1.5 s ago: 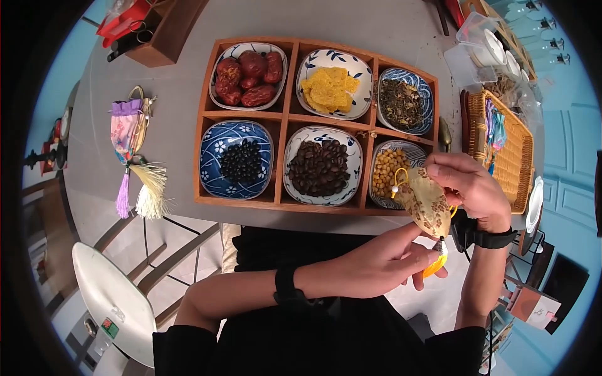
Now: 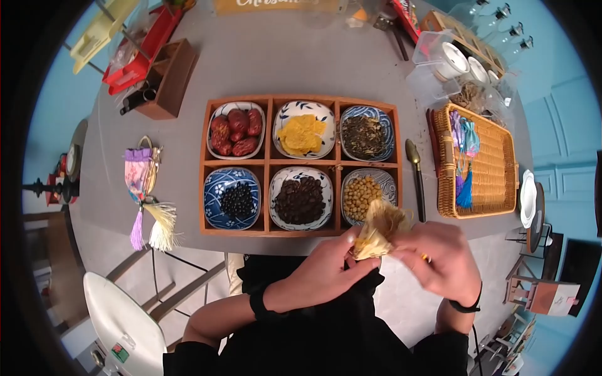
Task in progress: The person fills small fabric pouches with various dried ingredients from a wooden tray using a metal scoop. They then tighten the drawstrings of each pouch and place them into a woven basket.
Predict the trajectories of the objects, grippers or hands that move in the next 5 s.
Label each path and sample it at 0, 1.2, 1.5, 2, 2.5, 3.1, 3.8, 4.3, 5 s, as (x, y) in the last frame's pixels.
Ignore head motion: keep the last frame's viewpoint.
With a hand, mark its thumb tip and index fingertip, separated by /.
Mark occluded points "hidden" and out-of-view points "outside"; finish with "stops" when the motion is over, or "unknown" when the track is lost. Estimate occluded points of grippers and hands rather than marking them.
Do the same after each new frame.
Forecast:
gold patterned pouch with yellow tassel: (380, 230) (127, 215) (137, 162) stops
light blue pouch with blue tassel: (469, 138) (469, 138) (469, 138) (469, 138) (507, 156) (314, 285) (294, 276) (297, 267) (283, 284)
left hand: (373, 263)/(375, 236) (109, 218)/(118, 204) (114, 181)/(107, 178) (137, 181)/(139, 165) (177, 208)/(183, 204) (298, 314)/(290, 284) (285, 293)/(284, 290) (271, 282)/(272, 281) (263, 297)/(251, 296)
right hand: (395, 254)/(397, 245) (429, 224)/(428, 200) (481, 222)/(476, 211) (493, 157)/(495, 152) (503, 167)/(507, 162) (332, 290)/(311, 257) (304, 298)/(296, 264) (323, 285)/(314, 273) (314, 296)/(321, 288)

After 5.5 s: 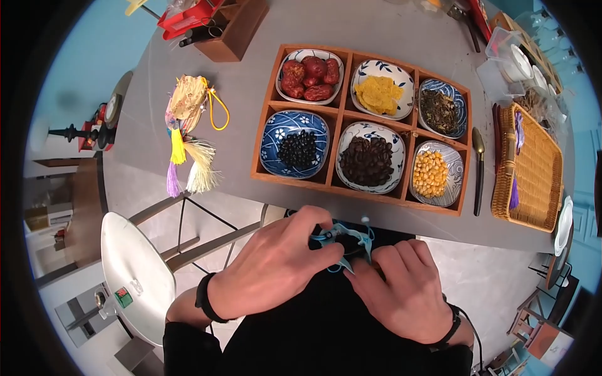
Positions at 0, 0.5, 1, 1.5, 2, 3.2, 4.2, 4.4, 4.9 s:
light blue pouch with blue tassel: (348, 246) (349, 256) (336, 289) (313, 243) (351, 156) (368, 145) (330, 147) (345, 140) (322, 124)
left hand: (316, 261)/(329, 252) (301, 275)/(310, 269) (315, 334)/(380, 258) (319, 278)/(330, 227) (313, 158)/(333, 124) (311, 131)/(359, 102) (321, 177)/(336, 108) (304, 149)/(341, 106) (298, 147)/(318, 88)
right hand: (363, 279)/(363, 267) (387, 274)/(388, 263) (380, 308)/(366, 296) (361, 250)/(372, 208) (373, 258)/(378, 231) (398, 247)/(403, 228) (399, 233)/(406, 201) (394, 231)/(401, 201) (411, 228)/(423, 196)

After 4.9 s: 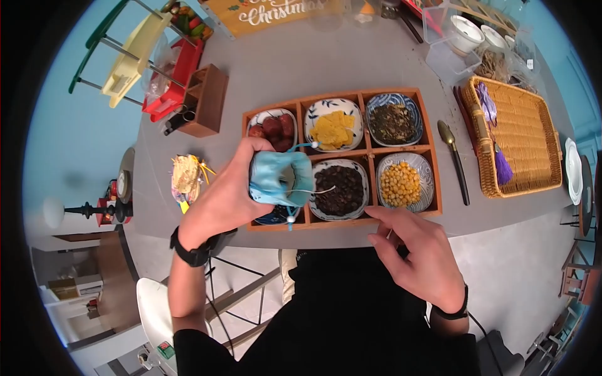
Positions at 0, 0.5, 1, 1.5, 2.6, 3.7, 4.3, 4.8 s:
light blue pouch with blue tassel: (280, 179) (254, 208) (178, 201) (177, 174) (167, 171) stops
lavender pouch with purple tassel: (486, 103) (486, 103) (486, 103) (486, 103) (522, 128) (332, 272) (311, 245) (299, 234)
left hand: (268, 201)/(267, 152) (274, 241)/(231, 177) (158, 206)/(166, 197) (187, 195)/(173, 182) (259, 229)/(260, 201) (314, 270)/(317, 259) (271, 247)/(262, 228) (284, 243)/(275, 244)
right hand: (372, 243)/(374, 213) (257, 242)/(273, 195) (347, 212)/(337, 188) (537, 164)/(532, 155) (520, 137)/(527, 134) (343, 274)/(337, 256) (322, 267)/(330, 261) (312, 256)/(316, 249)

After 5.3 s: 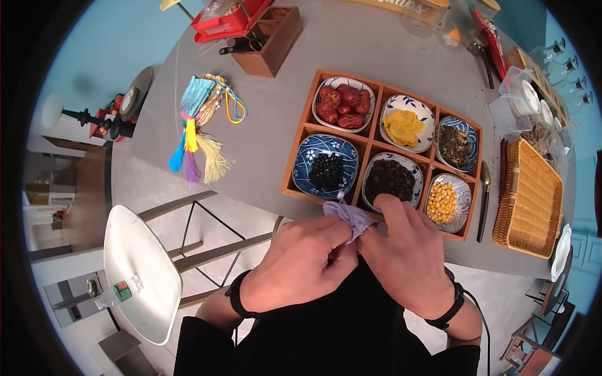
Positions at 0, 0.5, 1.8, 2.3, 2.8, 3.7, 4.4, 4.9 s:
lavender pouch with purple tassel: (348, 219) (328, 240) (302, 198) (315, 168) (315, 157) (316, 169) (294, 165) (289, 179)
left hand: (344, 242)/(335, 244) (346, 275)/(341, 195) (297, 215)/(306, 173) (283, 167)/(312, 139) (283, 156)/(312, 132) (278, 167)/(307, 149) (283, 178)/(286, 139) (299, 204)/(274, 146)
right hand: (365, 242)/(372, 229) (355, 253)/(358, 237) (339, 227)/(335, 212) (487, 259)/(485, 241) (495, 247)/(494, 233) (492, 245)/(490, 231) (475, 239)/(476, 218) (281, 231)/(329, 139)

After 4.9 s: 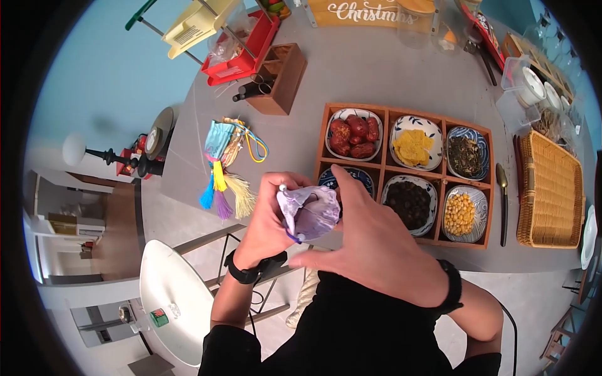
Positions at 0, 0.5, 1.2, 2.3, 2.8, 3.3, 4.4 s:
lavender pouch with purple tassel: (309, 212) (308, 208) (326, 200) (291, 191) (197, 137) (236, 129) (236, 127)
left hand: (320, 234)/(293, 185) (324, 229)/(296, 184) (294, 207)/(306, 179) (280, 195)/(285, 188) (190, 141)/(198, 138) (239, 134)/(226, 120) (240, 127)/(224, 117)
right hand: (304, 260)/(340, 174) (329, 239)/(323, 213) (436, 250)/(435, 221) (311, 199)/(320, 176) (536, 201)/(534, 178) (557, 206)/(558, 197) (534, 212)/(533, 225)

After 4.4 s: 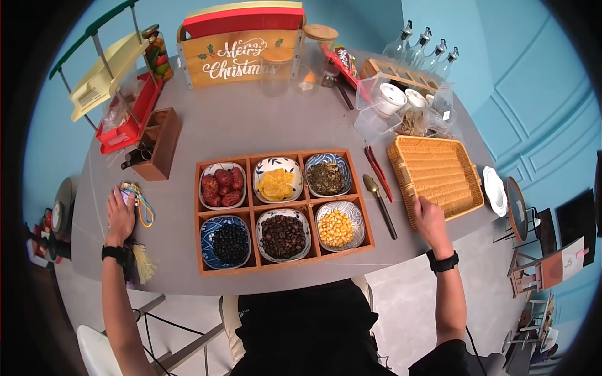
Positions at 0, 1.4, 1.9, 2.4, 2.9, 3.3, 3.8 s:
lavender pouch with purple tassel: (127, 196) (126, 213) (105, 220) (194, 263) (198, 294) (210, 308) (226, 311)
metal scoop with dark handle: (381, 203) (394, 208) (412, 206) (231, 224) (205, 306) (218, 331) (297, 270)
left hand: (130, 196)/(116, 186) (131, 227)/(121, 218) (106, 237)/(104, 239) (189, 288)/(182, 285) (193, 332)/(149, 263) (245, 336)/(227, 294) (244, 318)/(220, 292)
right hand: (414, 199)/(419, 209) (395, 232)/(393, 229) (397, 225)/(391, 223) (221, 263)/(211, 248) (220, 311)/(215, 302) (234, 325)/(227, 318) (277, 298)/(260, 285)

